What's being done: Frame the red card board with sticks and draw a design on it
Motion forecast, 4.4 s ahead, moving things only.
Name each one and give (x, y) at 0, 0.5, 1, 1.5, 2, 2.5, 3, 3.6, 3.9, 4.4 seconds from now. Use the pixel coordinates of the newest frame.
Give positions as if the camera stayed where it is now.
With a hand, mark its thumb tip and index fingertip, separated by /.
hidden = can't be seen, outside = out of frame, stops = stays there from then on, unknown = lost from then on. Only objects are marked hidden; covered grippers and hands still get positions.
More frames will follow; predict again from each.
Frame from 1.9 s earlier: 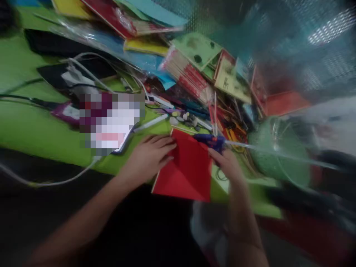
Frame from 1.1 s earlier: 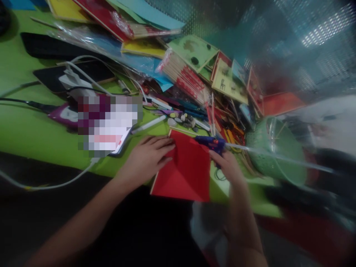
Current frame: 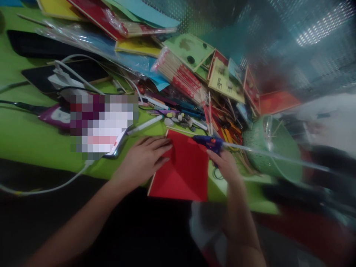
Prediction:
blue hot glue gun: (211, 143) (214, 143) (211, 144) (211, 144) (212, 144) (217, 147) (215, 146) (214, 146) (220, 148) (217, 147)
right hand: (206, 149)/(206, 155) (209, 150)/(207, 154) (206, 150)/(205, 153) (206, 150)/(205, 154) (207, 151)/(206, 154) (212, 153)/(212, 159) (209, 152)/(209, 157) (209, 151)/(209, 157) (215, 154)/(217, 163) (212, 153)/(213, 161)

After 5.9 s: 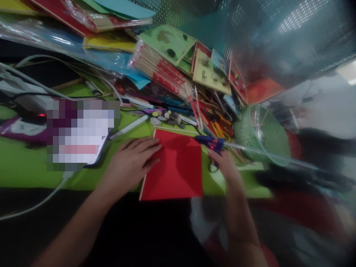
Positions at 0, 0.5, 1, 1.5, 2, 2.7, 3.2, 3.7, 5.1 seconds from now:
blue hot glue gun: (213, 143) (214, 143) (213, 143) (218, 144) (219, 145) (220, 146) (221, 146) (221, 146) (249, 164)
right hand: (207, 150)/(211, 158) (209, 150)/(212, 158) (207, 149)/(211, 158) (212, 151)/(215, 159) (213, 152)/(217, 160) (214, 152)/(217, 161) (215, 153)/(219, 162) (215, 152)/(219, 162) (246, 164)/(240, 167)

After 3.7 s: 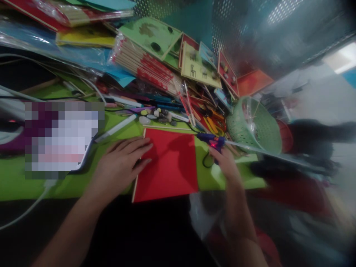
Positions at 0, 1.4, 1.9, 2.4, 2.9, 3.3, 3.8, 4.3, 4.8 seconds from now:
blue hot glue gun: (214, 141) (243, 157) (236, 160) stops
right hand: (209, 148)/(213, 157) (239, 157)/(234, 160) (241, 163)/(235, 170) (192, 132)/(187, 133) (176, 124)/(175, 126) (183, 127)/(182, 128) (185, 130)/(183, 132) stops

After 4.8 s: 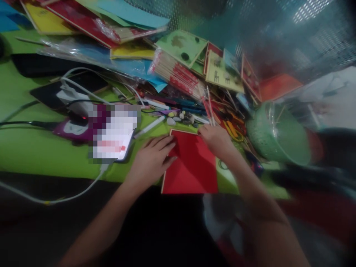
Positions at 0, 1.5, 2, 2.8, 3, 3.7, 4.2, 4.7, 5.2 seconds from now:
left hand: (173, 155)/(176, 143) (182, 142)/(185, 133) (180, 142)/(182, 132) (173, 133)/(174, 125) (175, 137)/(176, 129) (177, 138)/(176, 132) (171, 131)/(170, 128) (175, 134)/(173, 127) (175, 135)/(174, 129)
right hand: (204, 132)/(201, 134) (211, 145)/(206, 136) (208, 146)/(204, 136) (211, 145)/(208, 133) (211, 144)/(206, 134) (206, 144)/(202, 135) (207, 144)/(204, 135) (217, 139)/(211, 134) (211, 142)/(205, 136)

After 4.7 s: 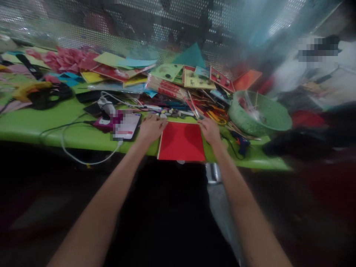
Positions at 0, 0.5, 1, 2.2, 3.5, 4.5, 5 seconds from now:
right hand: (201, 124)/(196, 122) (197, 127)/(192, 124) (197, 127)/(193, 123) (196, 128)/(192, 124) (203, 122)/(198, 118) (199, 127)/(195, 124) (188, 127)/(182, 120)

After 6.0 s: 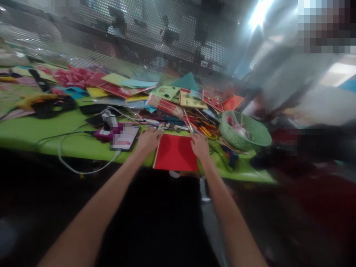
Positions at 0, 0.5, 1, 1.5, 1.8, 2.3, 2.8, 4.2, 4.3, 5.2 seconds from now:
thin wooden stick: (177, 135) (175, 135) (177, 135) (177, 135) (177, 135) (177, 136) (178, 134) (163, 143) (161, 144) (159, 138)
left hand: (160, 135)/(161, 132) (160, 136)/(162, 134) (161, 136)/(162, 133) (161, 136)/(162, 133) (161, 136)/(163, 134) (161, 136)/(162, 132) (162, 137)/(163, 134) (146, 151)/(153, 153) (145, 153)/(151, 156) (161, 149)/(166, 145)
right hand: (191, 141)/(188, 134) (178, 136)/(169, 127) (196, 139)/(190, 136) (188, 138)/(182, 134) (193, 140)/(189, 136) (196, 137)/(189, 132) (193, 140)/(188, 137) (182, 158)/(178, 149) (181, 157)/(176, 148) (187, 141)/(182, 137)

